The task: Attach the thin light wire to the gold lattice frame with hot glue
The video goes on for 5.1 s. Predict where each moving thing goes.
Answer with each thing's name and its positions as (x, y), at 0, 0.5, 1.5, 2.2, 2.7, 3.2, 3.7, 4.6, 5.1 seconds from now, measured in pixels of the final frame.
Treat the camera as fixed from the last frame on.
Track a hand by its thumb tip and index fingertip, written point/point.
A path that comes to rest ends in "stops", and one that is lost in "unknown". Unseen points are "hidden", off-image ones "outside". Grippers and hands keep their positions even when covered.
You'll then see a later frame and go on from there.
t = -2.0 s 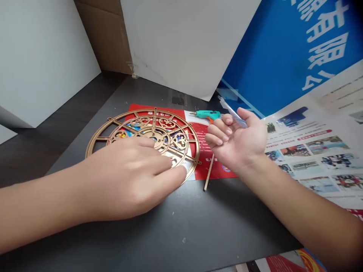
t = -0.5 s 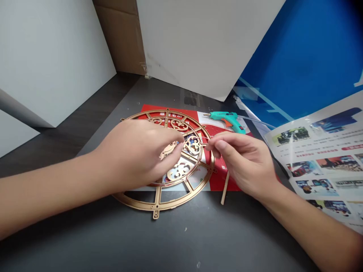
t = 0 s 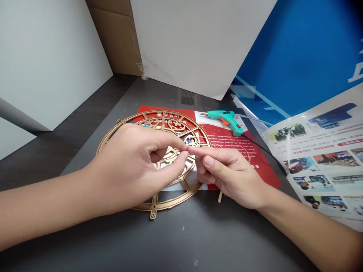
thin light wire: (188, 150) (180, 152) (186, 151) (180, 149) (179, 149) (192, 149) (203, 147) (207, 146) (212, 141)
left hand: (183, 148)/(187, 159) (171, 154)/(167, 166) (177, 152)/(181, 161) (175, 147)/(174, 156) (172, 146)/(174, 153) (179, 147)/(180, 155) (177, 157)/(178, 165) (182, 149)/(177, 157) (205, 218)/(178, 223)
right hand: (202, 159)/(183, 149) (189, 188)/(167, 157) (223, 144)/(189, 152) (213, 165)/(176, 156) (220, 163)/(176, 155) (214, 148)/(198, 151) (202, 143)/(206, 154) (202, 146)/(209, 158) (208, 138)/(214, 151)

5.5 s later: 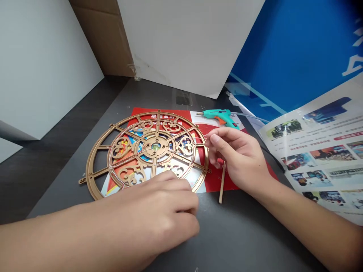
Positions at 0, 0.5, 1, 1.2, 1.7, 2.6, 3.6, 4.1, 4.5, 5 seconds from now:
thin light wire: (208, 137) (206, 141) (202, 146) (201, 147) (204, 155) (189, 162) (193, 163) (204, 150) (205, 148) (200, 152)
left hand: (171, 221)/(183, 242) (187, 198)/(183, 207) (159, 148)/(160, 152) (160, 150)/(163, 155) (161, 151)/(159, 159) (182, 166)/(176, 170) (177, 168)/(166, 181) (153, 151)/(147, 160) (158, 160)/(149, 169) (147, 171)/(149, 176)
right hand: (204, 133)/(207, 141) (202, 136)/(211, 144) (197, 142)/(211, 150) (192, 146)/(205, 153) (192, 162)/(208, 160) (188, 168)/(190, 169) (199, 151)/(203, 160) (202, 138)/(206, 157) (201, 143)/(220, 171) (196, 148)/(212, 172)

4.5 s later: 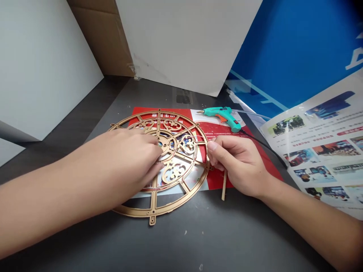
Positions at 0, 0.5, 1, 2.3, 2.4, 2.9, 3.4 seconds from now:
thin light wire: (207, 145) (202, 149) (186, 159) (179, 158) stops
left hand: (160, 158)/(151, 168) (149, 170)/(152, 174) (156, 163)/(144, 176) (171, 152)/(164, 161) (172, 153)/(165, 161) (170, 154)/(162, 162) (168, 155)/(158, 163)
right hand: (203, 140)/(222, 168) (198, 146)/(215, 169) (190, 159)/(194, 165) (185, 163)/(182, 166) stops

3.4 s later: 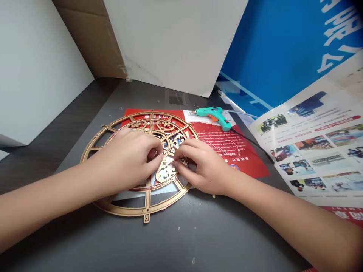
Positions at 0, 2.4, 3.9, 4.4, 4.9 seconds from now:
left hand: (161, 156)/(151, 164) (152, 180)/(140, 187) unknown
right hand: (177, 163)/(177, 167) (174, 164)/(163, 159) (172, 165)/(164, 161) stops

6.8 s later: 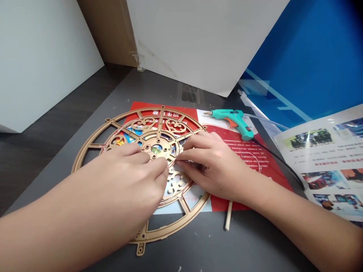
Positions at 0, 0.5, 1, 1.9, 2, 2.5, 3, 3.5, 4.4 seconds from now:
left hand: (149, 190)/(148, 193) (150, 194)/(150, 191) (151, 194)/(150, 194) (150, 190)/(156, 184) (152, 189)/(158, 182) (152, 188)/(158, 183) (154, 183)/(157, 184) (153, 179)/(158, 179) (158, 180)/(158, 183)
right hand: (179, 160)/(183, 171) (178, 161)/(178, 170) (177, 161)/(173, 169) (177, 160)/(176, 168) (178, 159)/(176, 167) (178, 159)/(181, 169) (188, 153)/(184, 160) (184, 160)/(179, 168) (186, 156)/(182, 166)

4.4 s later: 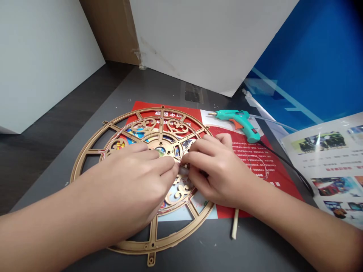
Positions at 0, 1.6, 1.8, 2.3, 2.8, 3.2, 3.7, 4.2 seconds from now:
left hand: (161, 184)/(161, 187) (161, 180)/(162, 183) (166, 187)/(160, 185) (167, 186)/(156, 192) (172, 168)/(168, 168) (175, 167)/(166, 176) (176, 167)/(173, 172) (177, 164)/(170, 174)

